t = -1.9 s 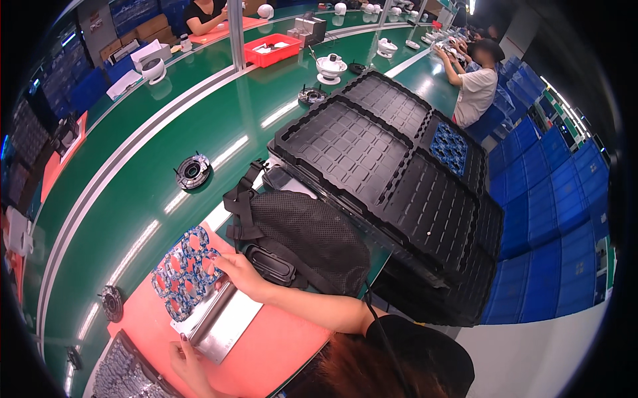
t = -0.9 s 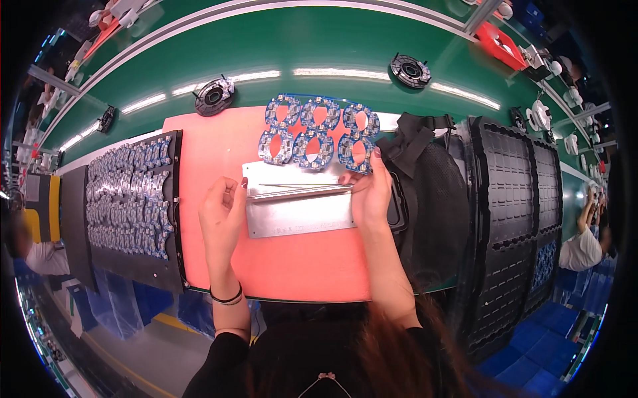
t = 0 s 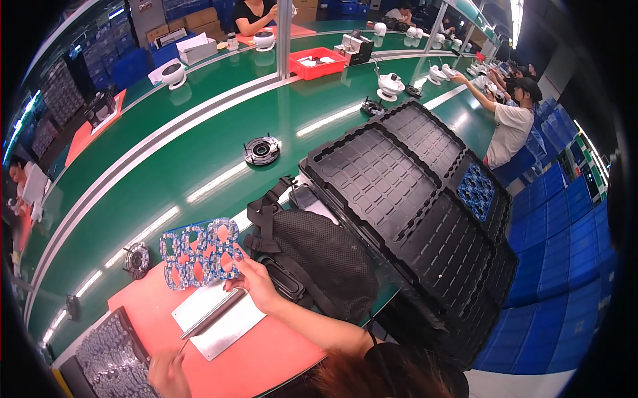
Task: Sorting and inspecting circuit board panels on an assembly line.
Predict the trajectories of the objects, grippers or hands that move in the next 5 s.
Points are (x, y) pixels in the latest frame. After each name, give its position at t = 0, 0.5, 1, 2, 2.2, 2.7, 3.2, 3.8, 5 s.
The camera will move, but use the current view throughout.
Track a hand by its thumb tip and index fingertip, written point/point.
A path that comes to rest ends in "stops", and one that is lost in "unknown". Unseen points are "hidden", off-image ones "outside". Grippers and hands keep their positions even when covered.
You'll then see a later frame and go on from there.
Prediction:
blue circuit board panel: (201, 254) (209, 253) (212, 247) (138, 336) (152, 305) (135, 327) (187, 309) (193, 308) (192, 297)
thin blue edge strip: (191, 225) (200, 225) (206, 214) hidden hidden hidden hidden hidden hidden
left hand: (176, 358)/(177, 352) outside outside (98, 343)/(105, 329) (93, 328)/(86, 315) (134, 319)/(130, 310) (171, 333)/(167, 328) (177, 337)/(173, 333) (196, 269)/(187, 256)
right hand: (239, 256)/(227, 267) (249, 255)/(236, 268) (250, 261)/(239, 271) (173, 360)/(154, 328) (197, 332)/(164, 288) (232, 271)/(226, 255) (220, 291)/(199, 282) (211, 294)/(191, 285) (175, 254)/(179, 244)

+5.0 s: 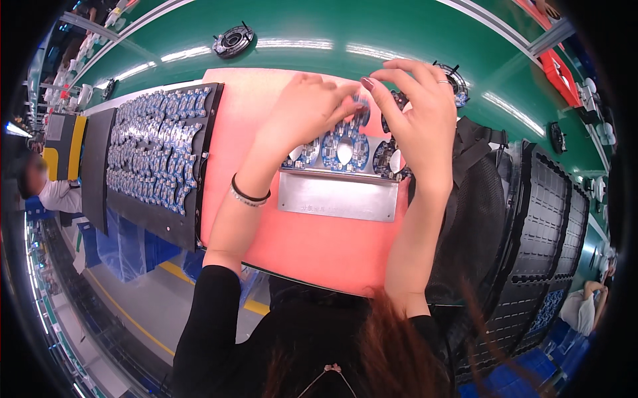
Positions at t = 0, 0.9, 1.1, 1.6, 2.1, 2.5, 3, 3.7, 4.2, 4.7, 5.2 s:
blue circuit board panel: (344, 144) (340, 137) (345, 137) (341, 139) (335, 128) stops
blue circuit board section: hidden hidden hidden hidden (398, 120) (374, 122) (433, 98) (378, 108) (372, 101) (346, 99) (386, 91)
left hand: (354, 112)/(349, 90) (288, 165)/(273, 184) (286, 162)/(279, 183) (175, 275)/(178, 286) (152, 290)/(168, 279) (353, 90)/(342, 46) (410, 129)/(385, 103) (317, 85)/(357, 122) (319, 58)/(351, 115) (298, 46)/(329, 120) (187, 46)/(240, 117)
right hand: (371, 82)/(382, 77) (386, 107)/(391, 91) (399, 111)/(401, 94) (393, 115)/(405, 99) (406, 98)/(412, 82) (438, 139)/(476, 77) (468, 102)/(425, 92) (423, 93)/(390, 119) (401, 85)/(378, 95) (393, 75)/(351, 122) (402, 58)/(384, 93)

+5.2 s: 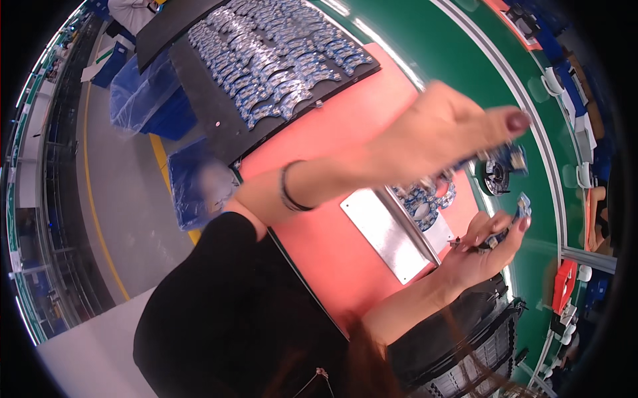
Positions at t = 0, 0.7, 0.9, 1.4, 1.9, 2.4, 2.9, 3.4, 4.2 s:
blue circuit board section: (506, 225) (332, 164) (319, 162) (270, 168) (267, 163) (187, 125) (178, 96) (180, 94) (182, 82)
left hand: (519, 117)/(460, 163) (196, 74)/(192, 82) (199, 72)/(191, 78) (208, 46)/(211, 55) (187, 68)/(197, 70) (203, 128)/(207, 131) (200, 100)/(196, 97) (204, 108)/(201, 104) (208, 94)/(199, 77)
right hand: (530, 221)/(504, 224) (317, 162)/(325, 173) (302, 160)/(312, 171) (251, 169)/(266, 174) (252, 164)/(264, 167) (214, 136)/(230, 136) (205, 126)/(209, 122) (231, 129)/(225, 124) (249, 145)/(244, 126)

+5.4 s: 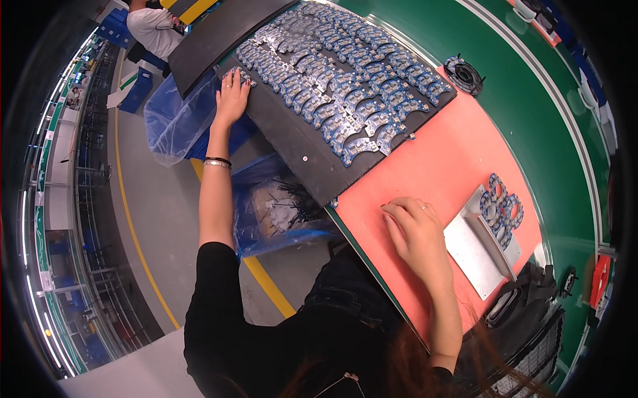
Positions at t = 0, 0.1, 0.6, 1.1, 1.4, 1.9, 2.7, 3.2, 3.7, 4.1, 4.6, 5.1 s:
blue circuit board section: hidden hidden hidden hidden hidden hidden (501, 212) (532, 153) (566, 196) (546, 179) (553, 190) (318, 161)
right hand: (391, 218)/(390, 209) (391, 218)/(390, 209) (390, 214)/(389, 207) (390, 214)/(389, 207) (395, 214)/(394, 208) (396, 217)/(396, 210) (502, 206)/(511, 192) (544, 178)/(565, 146) (590, 212)/(560, 184) (570, 185)/(542, 179) (576, 180)/(548, 199) (314, 165)/(333, 159)

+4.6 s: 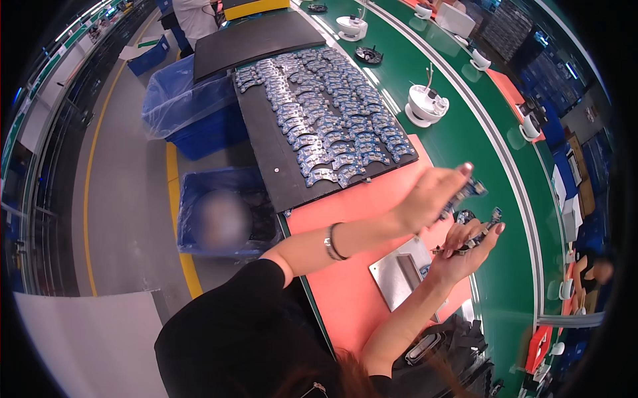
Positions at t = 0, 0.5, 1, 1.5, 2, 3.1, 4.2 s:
blue circuit board section: (480, 233) (283, 167) (266, 145) (319, 150) (279, 155) (285, 156) (259, 111)
left hand: (463, 161)/(450, 202) (278, 121)/(267, 127) (266, 108)/(261, 114) (318, 157)/(314, 150) (263, 137)/(267, 138) (284, 166)/(281, 140) (257, 122)/(253, 104)
right hand: (504, 226)/(475, 240) (286, 173)/(302, 174) (277, 146)/(294, 141) (325, 156)/(335, 167) (269, 178)/(282, 182) (359, 200)/(361, 194) (381, 203)/(380, 197)

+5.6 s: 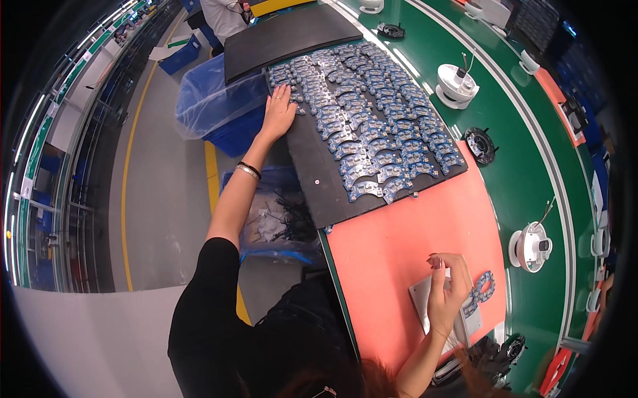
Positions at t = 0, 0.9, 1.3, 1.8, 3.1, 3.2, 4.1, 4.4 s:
blue circuit board panel: (478, 294) (478, 294) (478, 294) (478, 294) (540, 283) (537, 276) (536, 265) (518, 244)
left hand: (294, 102)/(287, 85) (288, 91)/(284, 78) (278, 60)/(274, 55) (267, 52)/(265, 53) (538, 275)/(527, 273) (535, 269)/(520, 268) (546, 238)/(515, 249) (483, 183)/(465, 199)
right hand: (438, 264)/(436, 261) (436, 260)/(435, 259) (459, 271)/(459, 273) (498, 290)/(502, 287) (558, 301)/(537, 276) (557, 293)/(533, 273) (556, 267)/(531, 280) (542, 250)/(519, 264)

